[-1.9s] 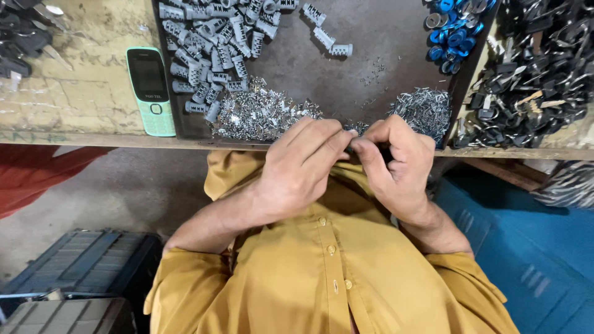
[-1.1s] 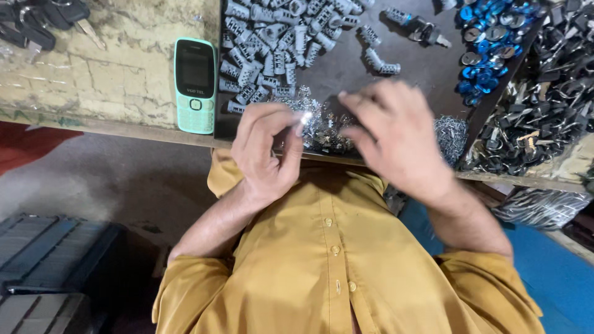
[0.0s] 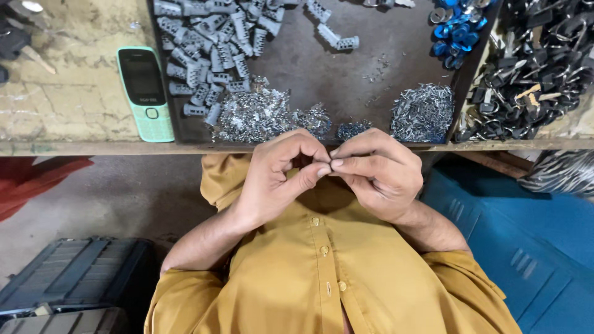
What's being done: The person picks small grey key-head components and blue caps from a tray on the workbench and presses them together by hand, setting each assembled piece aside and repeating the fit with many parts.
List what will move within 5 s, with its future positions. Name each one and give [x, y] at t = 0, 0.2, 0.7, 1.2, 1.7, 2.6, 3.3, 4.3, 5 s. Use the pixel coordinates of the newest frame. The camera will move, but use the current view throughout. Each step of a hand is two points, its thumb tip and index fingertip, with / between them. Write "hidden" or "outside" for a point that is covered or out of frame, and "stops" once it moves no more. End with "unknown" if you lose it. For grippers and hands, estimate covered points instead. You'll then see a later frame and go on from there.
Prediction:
tiny metal lock part: [330, 166] [338, 160] [345, 156] [351, 152] [358, 147] [358, 144] [363, 147] [357, 150] [351, 155]
left hand: [327, 169]/[321, 161] [330, 163]/[326, 156] [320, 147]/[311, 147] [334, 146]/[326, 145] [354, 146]/[348, 148] [350, 148]/[347, 146] [355, 149]/[351, 147] [350, 153]/[345, 151] [345, 155]/[341, 154]
right hand: [329, 167]/[336, 161] [338, 160]/[350, 148] [414, 68]/[412, 59] [405, 72]/[413, 66] [361, 145]/[371, 141] [366, 142]/[369, 135] [366, 148]/[368, 142] [370, 151]/[371, 136] [427, 133]/[433, 123]

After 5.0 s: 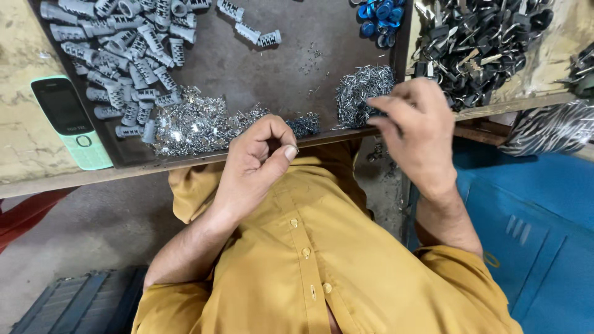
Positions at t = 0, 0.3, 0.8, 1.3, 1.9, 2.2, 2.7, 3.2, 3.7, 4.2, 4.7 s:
grey slotted lock cylinder: [269, 39] [269, 39] [269, 39] [269, 39] [269, 39] [269, 39] [269, 39] [260, 36] [291, 114] [294, 142] [287, 156]
tiny metal lock part: [298, 149] [298, 148] [314, 146] [307, 147] [302, 143] [302, 142] [295, 142] [257, 138] [270, 133] [283, 147] [282, 154]
left hand: [292, 151]/[287, 151] [292, 151]/[288, 151] [308, 145]/[304, 150] [299, 146]/[298, 150] [299, 146]/[296, 147] [298, 146]/[292, 144] [287, 149]/[283, 146] [251, 139]/[248, 143] [263, 139]/[258, 141] [277, 151]/[272, 151] [283, 161]/[263, 159]
right hand: [376, 115]/[377, 104] [387, 102]/[395, 98] [327, 147]/[335, 143] [309, 149]/[321, 142] [301, 142]/[307, 139] [301, 145]/[314, 135] [297, 146]/[305, 129] [272, 42]/[256, 21] [286, 123]/[289, 107] [295, 141]/[291, 131] [290, 154]/[284, 144]

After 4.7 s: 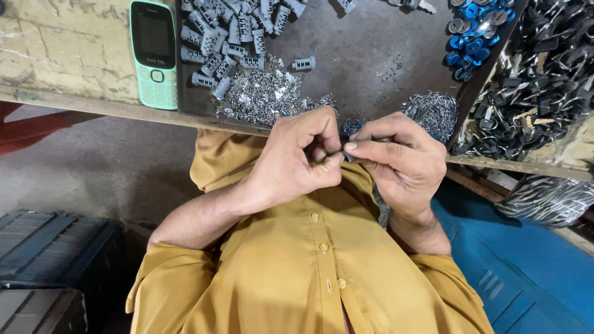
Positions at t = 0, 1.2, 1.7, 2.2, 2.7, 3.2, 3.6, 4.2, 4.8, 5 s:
black keys with lock cylinder attached: [410, 4] [410, 4] [410, 4] [410, 4] [410, 4] [410, 4] [410, 4] [410, 4] [394, 77] [342, 143]
grey slotted lock cylinder: [349, 154] [346, 152] [347, 151] [351, 138] [350, 140] [350, 142] [349, 143] [329, 129] [308, 115] [316, 118]
blue round cap: hidden hidden hidden hidden hidden [388, 103] [356, 141] [338, 128] [317, 113] [326, 121]
left hand: [340, 159]/[323, 150] [334, 154]/[324, 148] [339, 151]/[323, 148] [338, 150]/[346, 137] [312, 128]/[315, 122] [337, 141]/[334, 135] [350, 151]/[347, 143] [337, 134]/[342, 120] [314, 120]/[318, 105] [325, 127]/[329, 111]
right hand: [350, 154]/[354, 142] [347, 153]/[351, 139] [349, 149]/[354, 139] [345, 145]/[365, 133] [439, 52]/[449, 39] [405, 104]/[403, 92] [359, 148]/[363, 133] [341, 145]/[348, 121] [387, 80]/[402, 68] [361, 135]/[366, 120]

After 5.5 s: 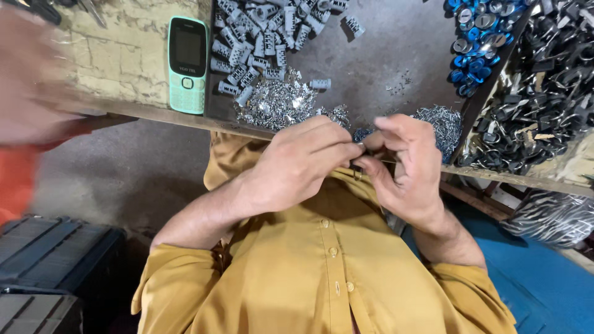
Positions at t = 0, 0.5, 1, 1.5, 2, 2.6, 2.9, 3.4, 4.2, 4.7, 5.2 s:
tiny metal lock part: hidden hidden hidden [353, 154] hidden hidden hidden hidden hidden [378, 150] [380, 159]
left hand: [344, 165]/[356, 148] [311, 125]/[303, 110] [326, 138]/[322, 126] [343, 156]/[343, 154] [340, 149]/[335, 144] [337, 136]/[330, 134] [337, 135]/[329, 132] [339, 133]/[331, 131] [339, 133]/[333, 131] [370, 149]/[366, 150] [373, 158]/[367, 159]
right hand: [358, 153]/[379, 124] [367, 106]/[362, 96] [363, 128]/[365, 122] [350, 151]/[362, 149] [368, 141]/[382, 137] [422, 94]/[424, 82] [431, 83]/[424, 75] [437, 79]/[441, 74] [426, 86]/[431, 80] [385, 145]/[388, 144] [385, 156]/[388, 152]

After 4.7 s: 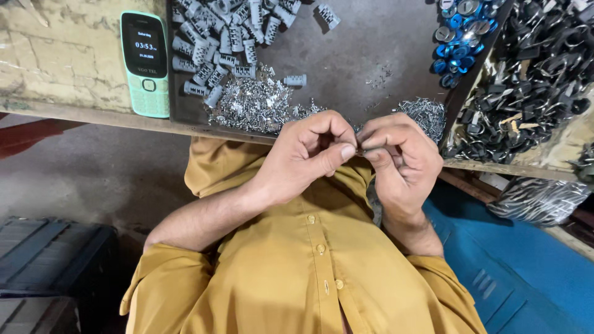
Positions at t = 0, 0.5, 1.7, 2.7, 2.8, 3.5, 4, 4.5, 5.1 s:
grey slotted lock cylinder: [295, 81] [295, 81] [295, 81] [295, 81] [295, 81] [295, 81] [311, 70] [342, 125] [366, 144]
tiny metal lock part: [358, 150] [360, 160] [346, 150] [366, 150] [363, 147] [310, 125] [323, 129] [336, 132] [361, 149]
left hand: [350, 149]/[347, 150] [352, 159]/[348, 159] [339, 152]/[337, 152] [360, 148]/[359, 148] [356, 146]/[355, 145] [301, 123]/[297, 123] [275, 110]/[268, 113] [332, 132]/[323, 135] [357, 150]/[343, 150]
right hand: [365, 145]/[368, 144] [365, 156]/[369, 152] [431, 140]/[436, 138] [365, 150]/[378, 150] [360, 148]/[375, 149] [335, 118]/[347, 109] [307, 81]/[302, 53] [348, 132]/[353, 113] [376, 137]/[366, 125]

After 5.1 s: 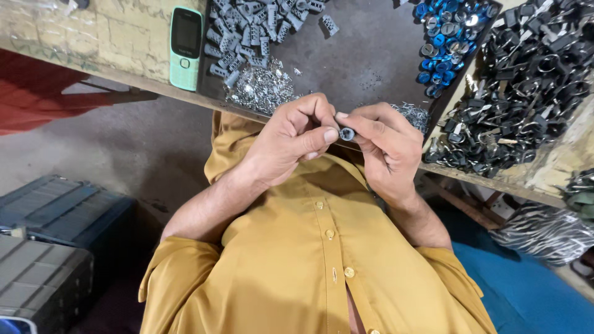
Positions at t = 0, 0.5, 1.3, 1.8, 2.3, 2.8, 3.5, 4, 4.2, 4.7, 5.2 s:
grey slotted lock cylinder: [347, 134] [328, 123] [336, 113] [342, 112] [348, 112] [338, 120] [337, 120] [337, 119] [334, 120] [328, 122] [341, 128]
blue round cap: hidden hidden hidden [429, 13] [353, 111] [349, 115] [356, 113] [349, 119] [334, 118] [333, 115] [347, 122]
tiny metal lock part: [339, 134] [323, 117] hidden hidden hidden hidden hidden hidden hidden hidden hidden
left hand: [334, 133]/[325, 133] [321, 124]/[304, 114] [336, 111]/[332, 105] [319, 97]/[318, 96] [344, 113]/[340, 104] [337, 120]/[334, 114] [342, 117]/[335, 111] [331, 122]/[330, 118] [335, 120]/[328, 103] [332, 119]/[338, 112] [344, 123]/[352, 117]
right hand: [355, 128]/[344, 114] [339, 114]/[330, 100] [333, 123]/[344, 102] [433, 21]/[437, 7] [360, 115]/[360, 101] [352, 123]/[355, 105] [363, 121]/[364, 107] [353, 127]/[356, 112] [337, 137]/[341, 113] [380, 121]/[392, 99] [570, 118]/[579, 104]

